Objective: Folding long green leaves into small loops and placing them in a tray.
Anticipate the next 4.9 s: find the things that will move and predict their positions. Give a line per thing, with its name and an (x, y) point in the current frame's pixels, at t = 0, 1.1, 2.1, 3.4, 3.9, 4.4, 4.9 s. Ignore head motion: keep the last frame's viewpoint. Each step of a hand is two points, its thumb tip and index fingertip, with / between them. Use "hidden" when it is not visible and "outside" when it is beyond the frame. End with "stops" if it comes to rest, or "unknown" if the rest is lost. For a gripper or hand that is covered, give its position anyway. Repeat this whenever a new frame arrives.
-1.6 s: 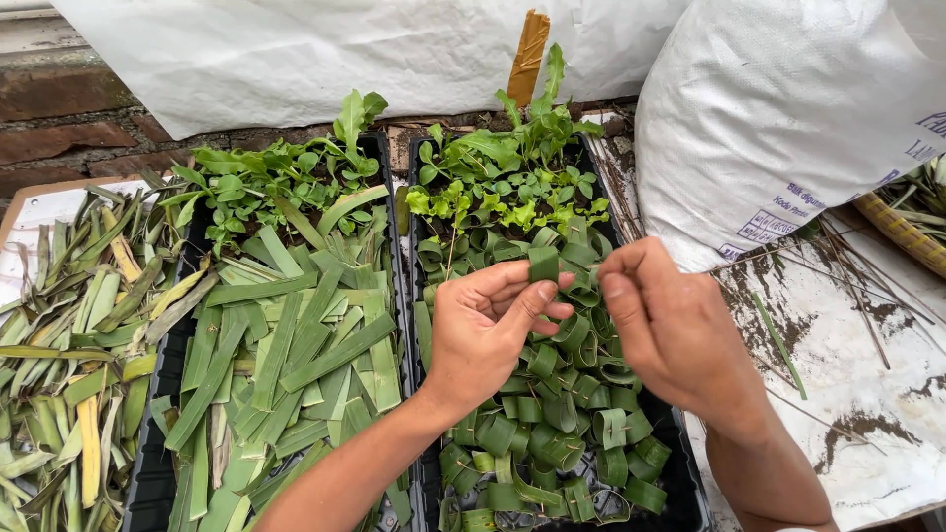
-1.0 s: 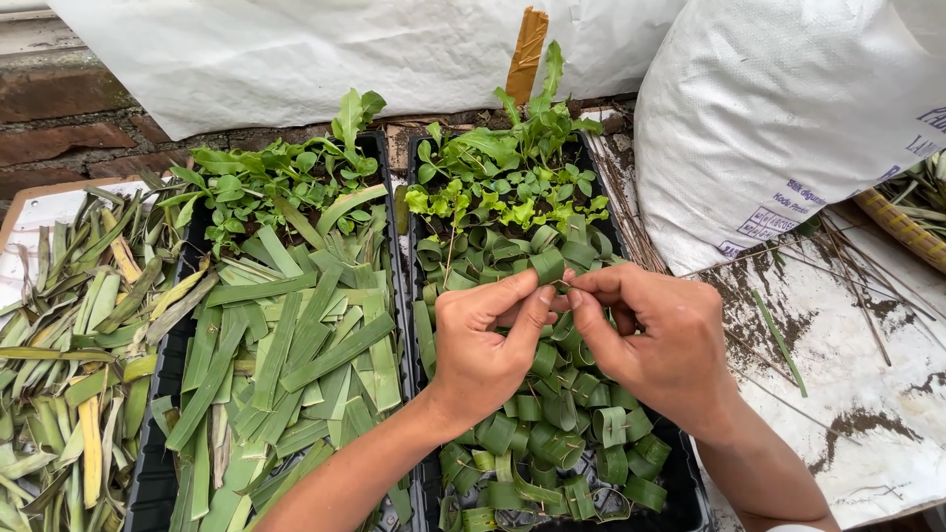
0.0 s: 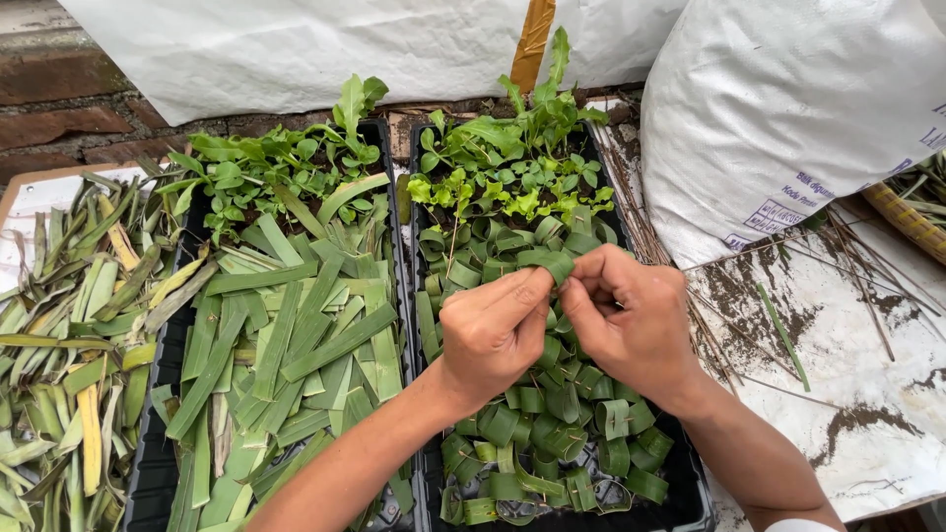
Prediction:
green leaf loop: (553, 265) (547, 243) (548, 266) (552, 269) (554, 275) (550, 263) (552, 261)
left hand: (539, 282)/(562, 284) (527, 257)/(548, 244) (535, 275)/(547, 273) (545, 274)/(556, 273) (547, 279)/(559, 277) (539, 267)/(552, 262) (538, 268)/(552, 264)
right hand: (568, 275)/(560, 288) (560, 250)/(554, 259) (560, 257)/(564, 281) (560, 254)/(573, 288) (562, 269)/(577, 298) (560, 260)/(558, 271) (563, 258)/(557, 269)

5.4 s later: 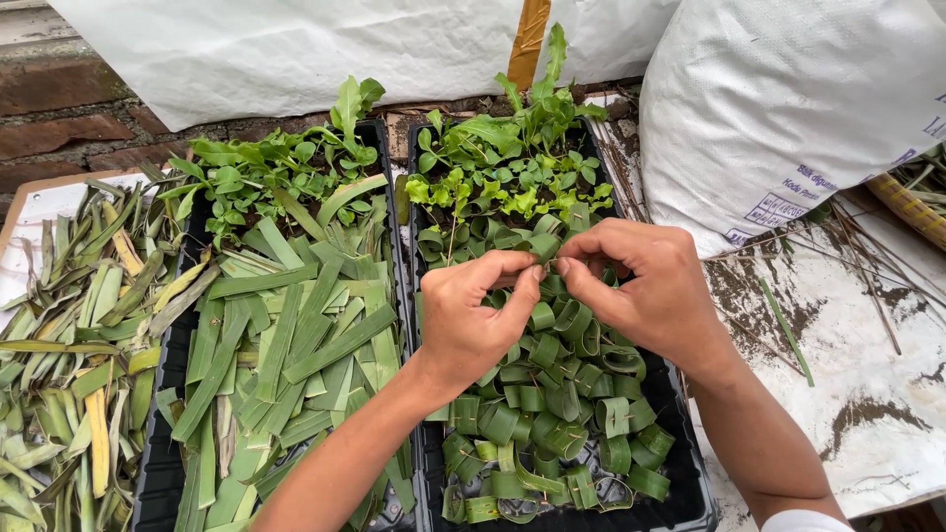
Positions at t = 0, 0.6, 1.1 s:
left hand: (532, 268)/(536, 270) (529, 257)/(536, 257) (520, 252)/(531, 244)
right hand: (562, 255)/(561, 265) (557, 246)/(553, 254) (588, 236)/(584, 250)

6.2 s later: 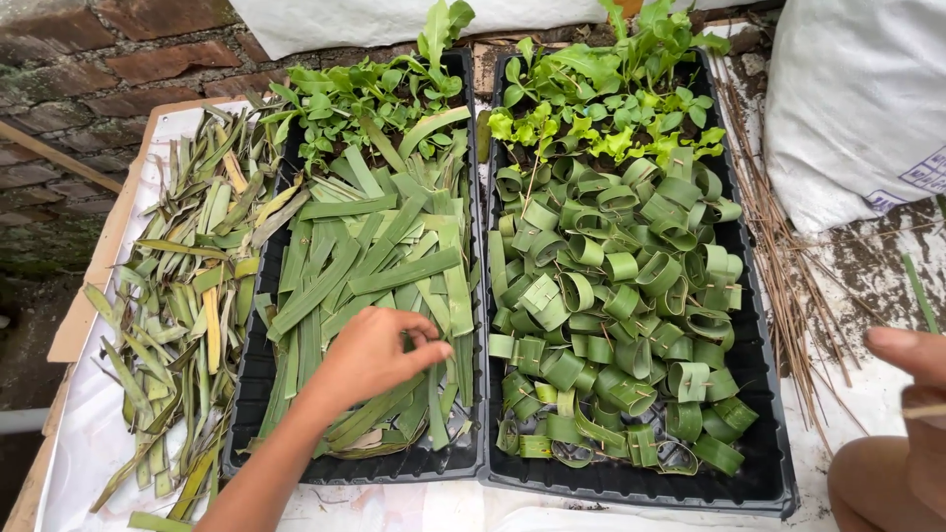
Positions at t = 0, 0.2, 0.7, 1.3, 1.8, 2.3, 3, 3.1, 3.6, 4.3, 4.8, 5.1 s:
green leaf strip: (435, 393) (428, 373) (618, 216) (692, 211) (704, 249) (744, 193) (705, 179) (704, 180) (695, 186) (727, 202) (720, 204) (711, 197)
thin brown stick: (922, 411) (913, 392) (655, 333) (747, 230) (776, 219) (809, 207) (791, 204) (791, 205) (770, 217) hidden hidden hidden
left hand: (451, 352)/(433, 359) (433, 333)/(416, 359) (607, 147)/(615, 147) (658, 201)/(704, 175) (684, 239)/(713, 217) (711, 233)/(709, 231) (686, 205)/(686, 221) (688, 206)/(687, 225) (701, 217)/(673, 245) (708, 242)/(710, 222) (716, 242)/(726, 213) (708, 233)/(714, 208)
right hand: (894, 406)/(863, 361) (892, 376)/(868, 358) (664, 289)/(639, 275) (687, 239)/(717, 266) (713, 248)/(729, 291) (737, 222)/(746, 251) (700, 222)/(725, 174) (699, 223)/(722, 180) (688, 227)/(708, 193) (722, 230)/(710, 211) (719, 220)/(709, 209) (714, 209)/(712, 215)

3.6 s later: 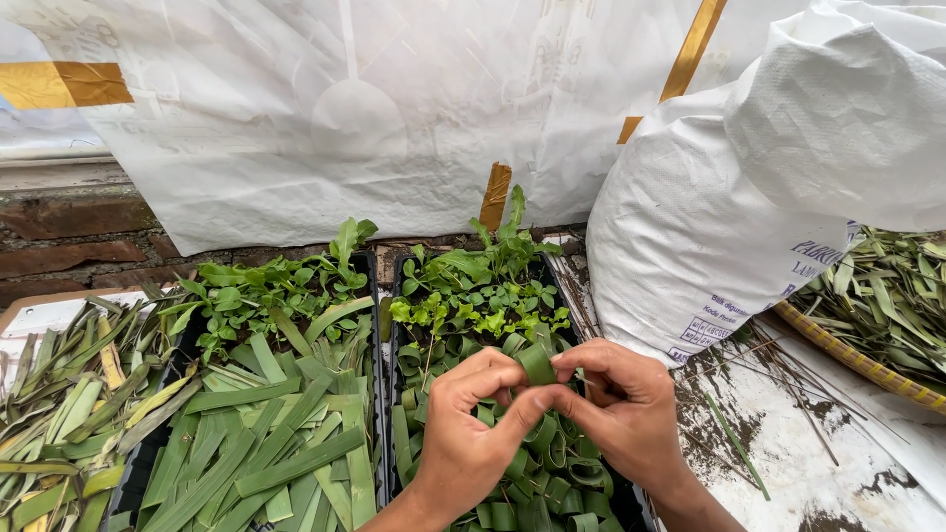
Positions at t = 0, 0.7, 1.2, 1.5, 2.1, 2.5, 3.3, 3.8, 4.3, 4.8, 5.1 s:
green leaf strip: (537, 365) (557, 374) (554, 376) (549, 371) (547, 371) (527, 357) (522, 355) (530, 361) (533, 370) (529, 355) (533, 354)
thin brown stick: (588, 381) hidden hidden hidden (587, 373) (546, 374) (539, 369) (547, 379) (544, 374) stops
left hand: (543, 386)/(532, 407) (554, 402)/(552, 388) (559, 402)/(561, 381) (554, 396)/(555, 377) (556, 393)/(563, 365) (536, 380)/(543, 356) (526, 376)/(529, 362) (531, 381)/(533, 373) (527, 389)/(535, 375) (524, 375)/(528, 361) (522, 377)/(528, 359)
right hand: (542, 392)/(549, 367) (562, 393)/(552, 380) (559, 386)/(552, 378) (555, 378)/(556, 382) (564, 377)/(561, 362) (571, 386)/(558, 374) (555, 387)/(540, 365) (554, 393)/(551, 375) (546, 398)/(543, 396) (546, 379)/(541, 363) (545, 380)/(543, 363)

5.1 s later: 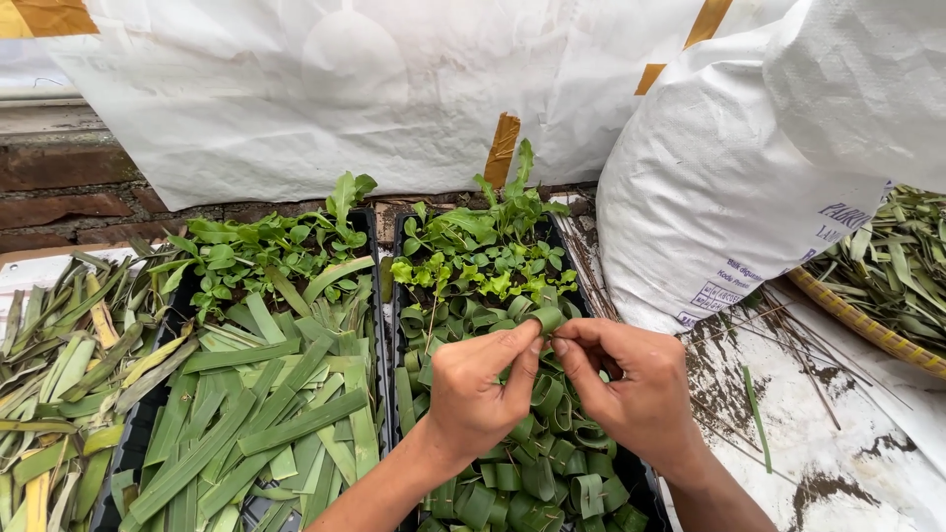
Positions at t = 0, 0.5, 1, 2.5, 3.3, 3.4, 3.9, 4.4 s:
green leaf strip: (548, 319) (553, 339) (559, 369) (560, 362) (554, 374) (554, 373) (546, 336) (549, 330)
left hand: (535, 343)/(541, 324) (545, 351)/(548, 350) (550, 373)/(558, 375) (552, 371)/(558, 368) (550, 374)/(565, 375) (549, 374)/(564, 374) (537, 348)/(547, 333) (536, 346)/(540, 332)
right hand: (558, 346)/(557, 329) (564, 356)/(562, 359) (570, 381)/(561, 378) (571, 374)/(569, 378) (565, 379)/(567, 393) (564, 378)/(568, 391) (559, 350)/(560, 344) (565, 345)/(566, 348)

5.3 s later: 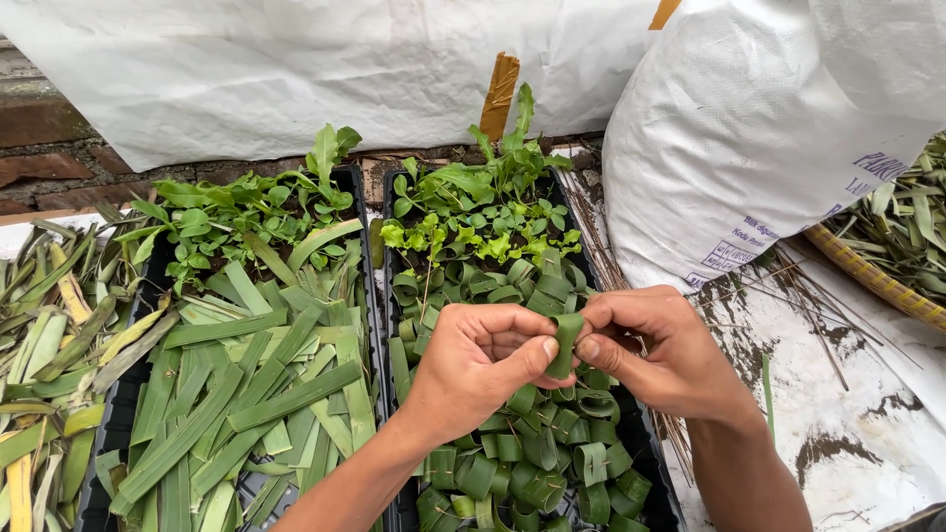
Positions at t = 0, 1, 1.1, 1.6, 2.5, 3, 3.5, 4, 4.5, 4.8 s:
green leaf strip: (565, 343) (562, 332) (564, 340) (567, 348) (553, 307) (544, 300) (535, 285) (552, 306) (565, 318) (555, 308)
thin brown stick: hidden hidden hidden hidden (565, 326) (559, 307) (552, 299) (567, 314) (584, 329) (569, 328)
left hand: (558, 350)/(567, 345) (550, 344)/(559, 334) (553, 350)/(566, 340) (560, 355)/(570, 349) (551, 333)/(555, 322) (544, 310)/(549, 310) (529, 299)/(538, 307) (539, 319)/(549, 329) (556, 343)/(563, 324) (547, 332)/(546, 320)
right hand: (572, 349)/(567, 354) (573, 339)/(578, 349) (575, 345)/(580, 356) (576, 353)/(579, 364) (568, 327)/(564, 319) (573, 291)/(567, 320) (556, 299)/(565, 305) (584, 313)/(579, 325) (584, 334)/(591, 327) (578, 329)/(587, 337)

